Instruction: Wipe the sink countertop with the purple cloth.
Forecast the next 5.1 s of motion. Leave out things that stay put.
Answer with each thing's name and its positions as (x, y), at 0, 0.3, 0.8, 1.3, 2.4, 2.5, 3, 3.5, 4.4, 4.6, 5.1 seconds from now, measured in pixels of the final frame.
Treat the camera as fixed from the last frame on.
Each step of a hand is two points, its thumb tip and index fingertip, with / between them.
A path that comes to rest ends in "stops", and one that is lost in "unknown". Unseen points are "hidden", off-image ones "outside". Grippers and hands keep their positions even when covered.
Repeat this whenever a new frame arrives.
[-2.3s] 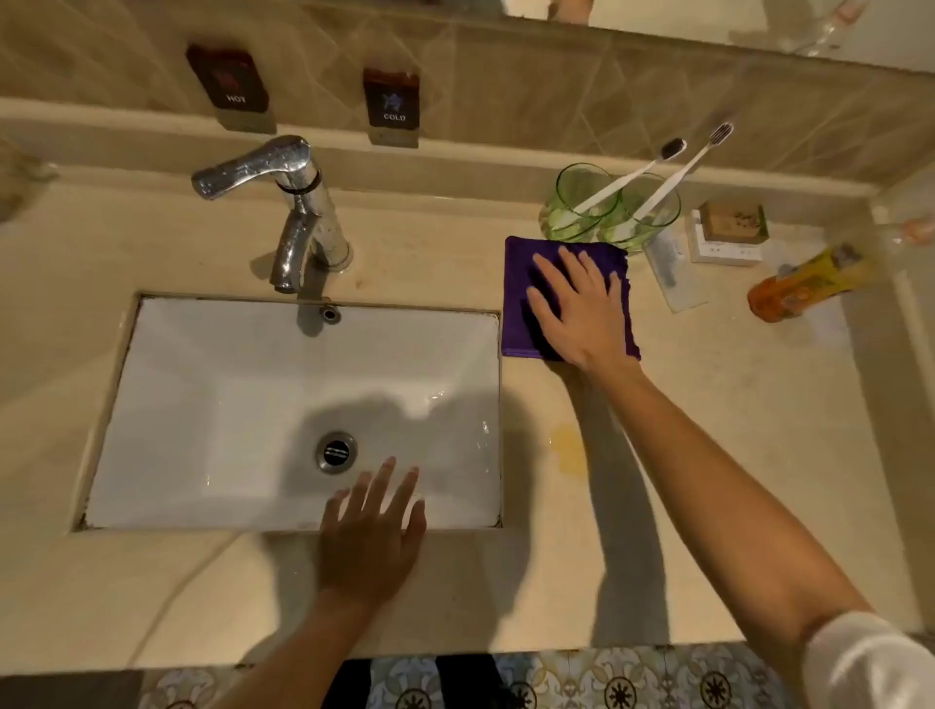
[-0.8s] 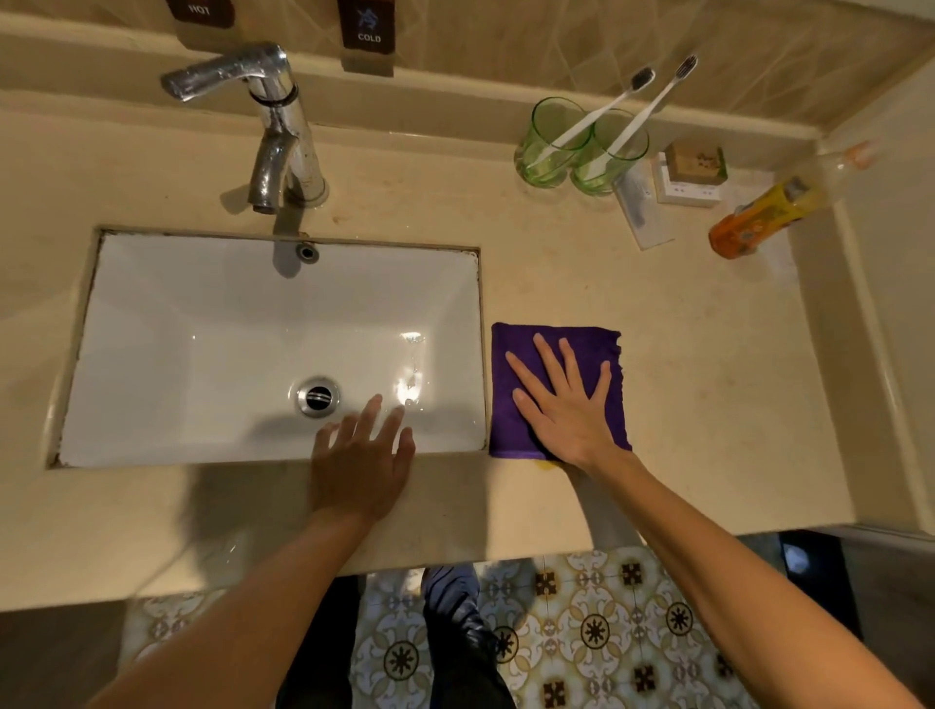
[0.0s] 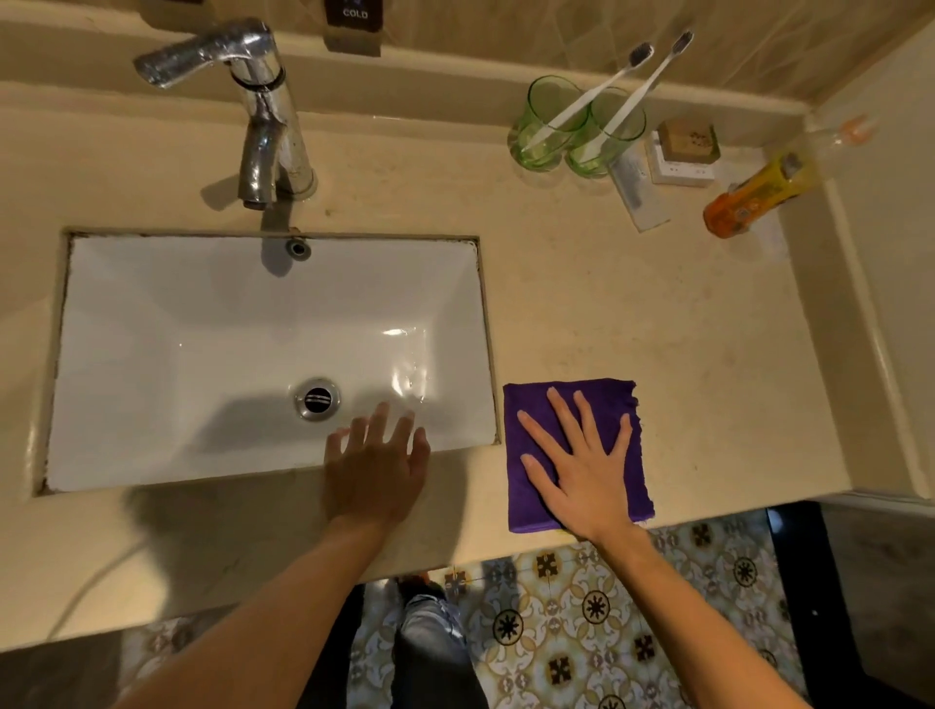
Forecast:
purple cloth: (574, 455) (557, 335) (540, 225) (566, 346) (550, 340) (543, 296) (538, 235) (567, 432) (307, 532) (130, 561) (224, 544)
left hand: (416, 437)/(405, 421) (414, 432)/(402, 421) (411, 431)/(398, 418) (409, 429)/(396, 417) (412, 431)/(396, 417) (413, 431)/(397, 416) (411, 432)/(397, 420) (412, 441)/(405, 416) outside outside outside
right hand: (530, 456)/(526, 414) (514, 336)/(510, 301) (499, 222)/(495, 192) (524, 348)/(518, 310) (503, 337)/(498, 300) (495, 292)/(490, 257) (492, 230)/(489, 199) (519, 431)/(518, 386) (241, 544)/(249, 485) (28, 584)/(47, 518) (149, 566)/(153, 506)

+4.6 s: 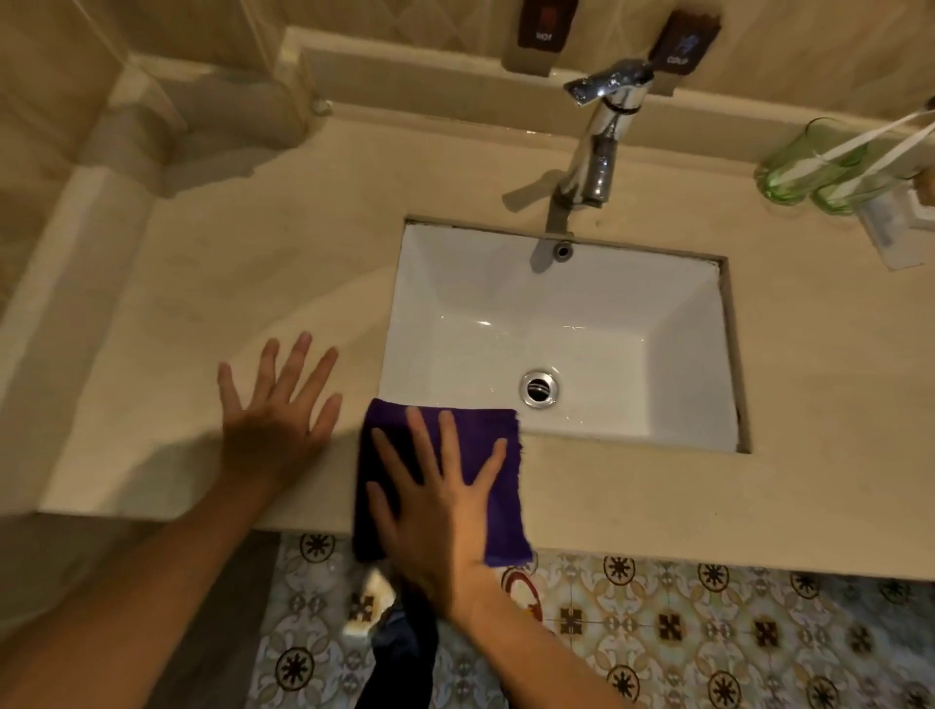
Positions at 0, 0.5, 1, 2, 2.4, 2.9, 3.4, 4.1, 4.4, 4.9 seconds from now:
purple cloth: (443, 484) (516, 488) (765, 504) (507, 492) (770, 511) (741, 504) (446, 488) (307, 457) (314, 373) (361, 187)
left hand: (324, 397)/(321, 351) (327, 397)/(322, 349) (333, 398)/(325, 350) (328, 399)/(326, 349) (331, 397)/(328, 350) (332, 400)/(325, 350) (319, 393)/(323, 350) (244, 311)/(249, 270) (245, 312)/(250, 273) (252, 317)/(248, 268)
right hand: (377, 482)/(385, 434) (458, 492)/(460, 442) (718, 492)/(714, 449) (448, 505)/(450, 454) (725, 504)/(725, 460) (692, 481)/(707, 442) (383, 498)/(397, 446) (241, 455)/(255, 400) (261, 362)/(273, 319) (314, 171)/(325, 145)

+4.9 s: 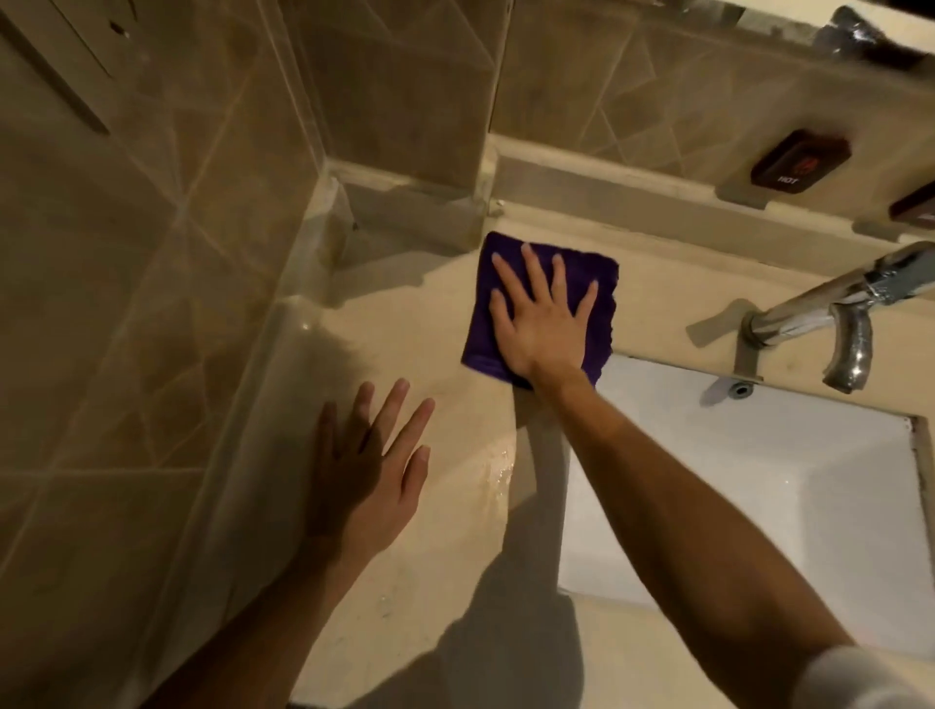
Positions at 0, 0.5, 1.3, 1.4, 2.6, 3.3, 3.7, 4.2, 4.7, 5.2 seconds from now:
purple cloth: (542, 311) (546, 290) (512, 655) (513, 634) (557, 271) (703, 312) (636, 298) (611, 290) (703, 300) (711, 343)
left hand: (420, 454)/(419, 397) (421, 450)/(420, 395) (420, 449)/(420, 394) (418, 449)/(419, 394) (461, 313)/(465, 271) (465, 315)/(467, 274) stops
right hand: (497, 292)/(503, 257) (496, 275)/(505, 239) (445, 646)/(456, 581) (448, 616)/(458, 554) (513, 252)/(520, 218) (661, 293)/(669, 259) (590, 275)/(594, 241) (571, 276)/(568, 243) (660, 284)/(662, 249) (689, 345)/(676, 310)

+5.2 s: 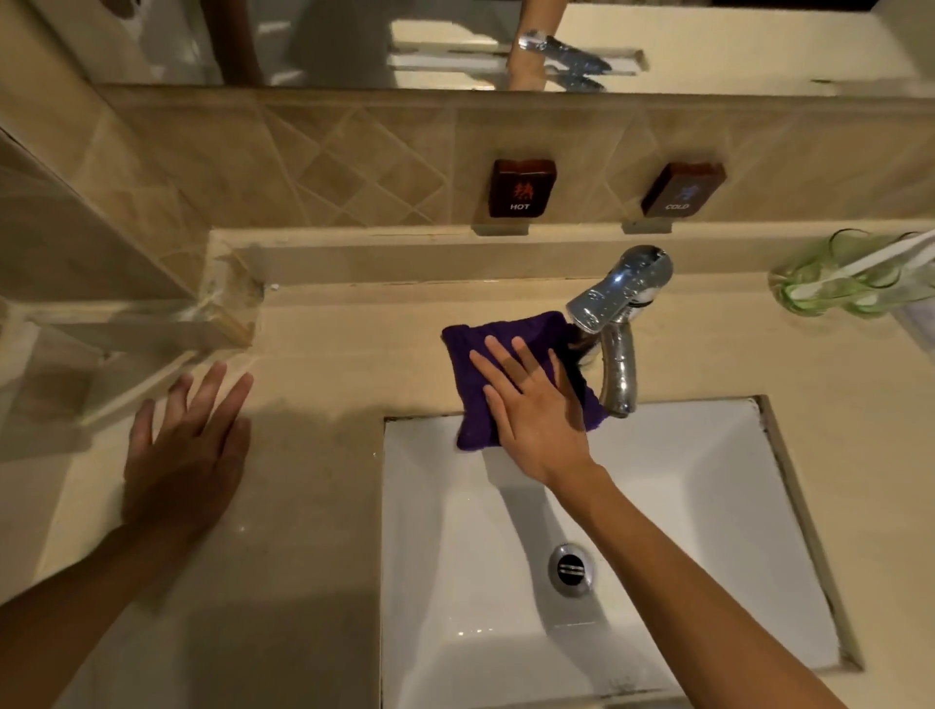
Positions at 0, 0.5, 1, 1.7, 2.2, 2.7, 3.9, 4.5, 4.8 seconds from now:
purple cloth: (519, 380) (605, 407) (723, 346) (666, 337) (675, 337) (732, 344) (816, 392) (928, 558) (868, 428)
left hand: (238, 423)/(239, 380) (256, 403)/(252, 381) (433, 366)/(427, 329) (441, 363)/(428, 331) (441, 361)/(436, 320) (438, 365)/(430, 326) stops
right hand: (494, 390)/(480, 353) (595, 419)/(571, 393) (689, 344)/(678, 309) (611, 330)/(596, 299) (616, 326)/(606, 293) (675, 331)/(673, 295) (756, 387)/(743, 346) (859, 547)/(840, 490) (793, 413)/(790, 370)

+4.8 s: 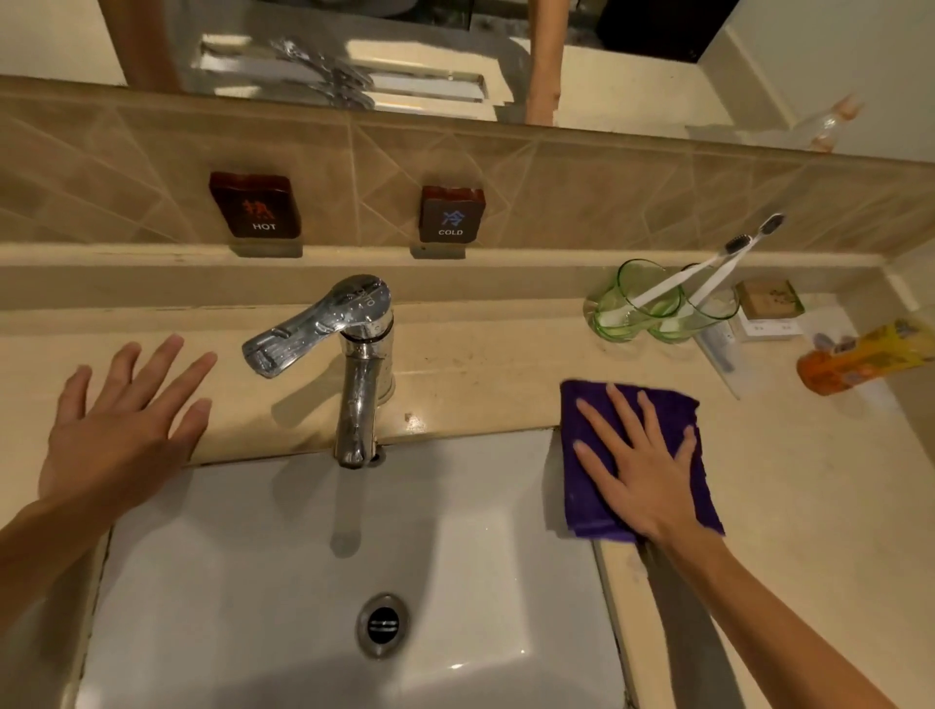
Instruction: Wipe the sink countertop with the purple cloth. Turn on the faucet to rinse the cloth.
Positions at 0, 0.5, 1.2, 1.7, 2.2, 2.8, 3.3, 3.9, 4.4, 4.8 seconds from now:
purple cloth: (637, 460) (631, 457) (643, 432) (684, 569) (686, 577) (692, 567) stops
chrome faucet lever handle: (317, 323) (317, 323) (317, 323) (317, 323) (317, 323) (317, 323) (317, 323) (319, 318) (319, 291) (308, 308)
left hand: (198, 405)/(207, 362) (198, 402)/(203, 358) (198, 403)/(205, 359) (196, 404)/(201, 361) (71, 556)/(85, 519) (108, 646)/(97, 574) (98, 648)/(99, 572) (102, 646)/(94, 571) (101, 648)/(97, 571) (105, 647)/(105, 574)
right hand: (586, 445)/(588, 400) (585, 450)/(584, 403) (596, 421)/(589, 380) (636, 571)/(624, 513) (637, 543)/(624, 513) (450, 591)/(472, 525) (241, 426)/(272, 297) (208, 351)/(227, 299) (221, 303)/(246, 262) (225, 305)/(247, 240)

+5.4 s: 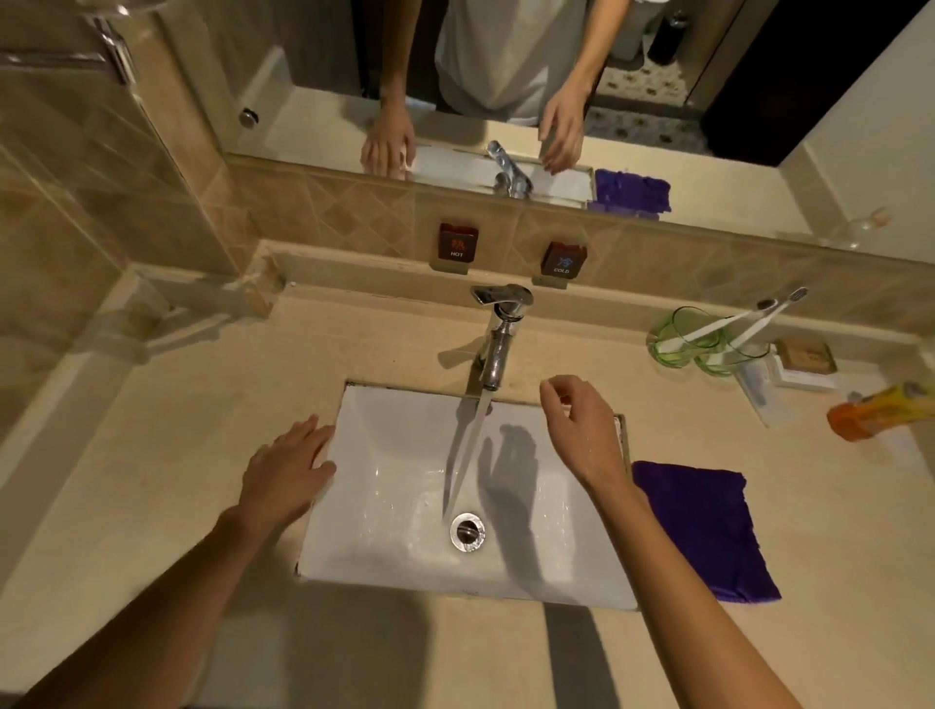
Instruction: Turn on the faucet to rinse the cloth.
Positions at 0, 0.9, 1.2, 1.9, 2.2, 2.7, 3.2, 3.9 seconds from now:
purple cloth: (704, 528) (704, 528) (704, 528) (704, 528) (704, 528) (708, 531) (712, 534) (618, 500)
left hand: (329, 460)/(327, 425) (409, 568)/(396, 507) (424, 583)/(422, 520) (601, 568)/(585, 516) (647, 531)/(631, 500) (661, 506)/(634, 500) (668, 511)/(660, 509) (570, 471)/(566, 465)
right hand: (548, 385)/(546, 385) (536, 564)/(548, 506) (555, 591)/(571, 533) (755, 567)/(745, 522) (788, 529)/(782, 503) (732, 505)/(753, 519) (724, 510)/(728, 519) (648, 487)/(637, 484)

